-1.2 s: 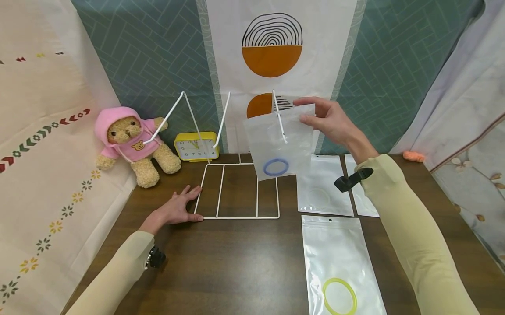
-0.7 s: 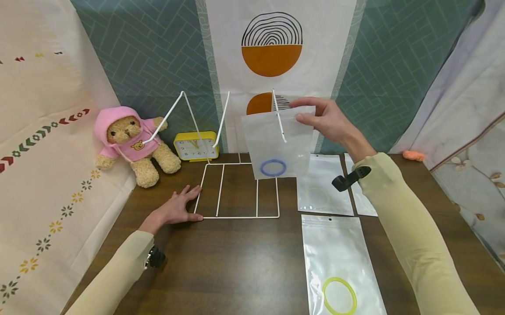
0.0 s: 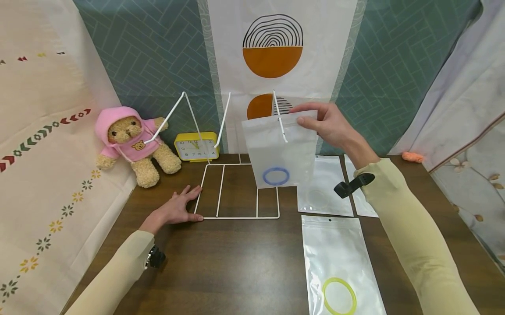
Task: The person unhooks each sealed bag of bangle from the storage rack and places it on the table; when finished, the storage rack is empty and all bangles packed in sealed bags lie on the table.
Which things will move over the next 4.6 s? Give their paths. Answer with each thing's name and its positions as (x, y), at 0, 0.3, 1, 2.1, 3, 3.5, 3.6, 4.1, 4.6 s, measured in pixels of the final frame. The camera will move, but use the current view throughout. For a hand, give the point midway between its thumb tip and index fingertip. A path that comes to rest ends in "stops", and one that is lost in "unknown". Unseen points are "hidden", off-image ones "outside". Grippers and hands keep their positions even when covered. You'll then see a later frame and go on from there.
sealed bag with blue bangle: (281, 151) (282, 154) (286, 168) (288, 187) (279, 212) (274, 220) (274, 221) (269, 226) (262, 241)
right hand: (291, 116) (292, 120) (298, 132) (306, 155) (301, 183) (294, 191) (294, 192) (290, 198) (283, 214)

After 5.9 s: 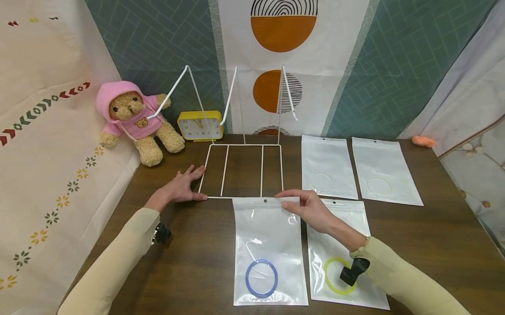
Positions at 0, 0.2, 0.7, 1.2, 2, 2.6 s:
right hand: (277, 202) (277, 203) (276, 206) (278, 206) (280, 204) (301, 196)

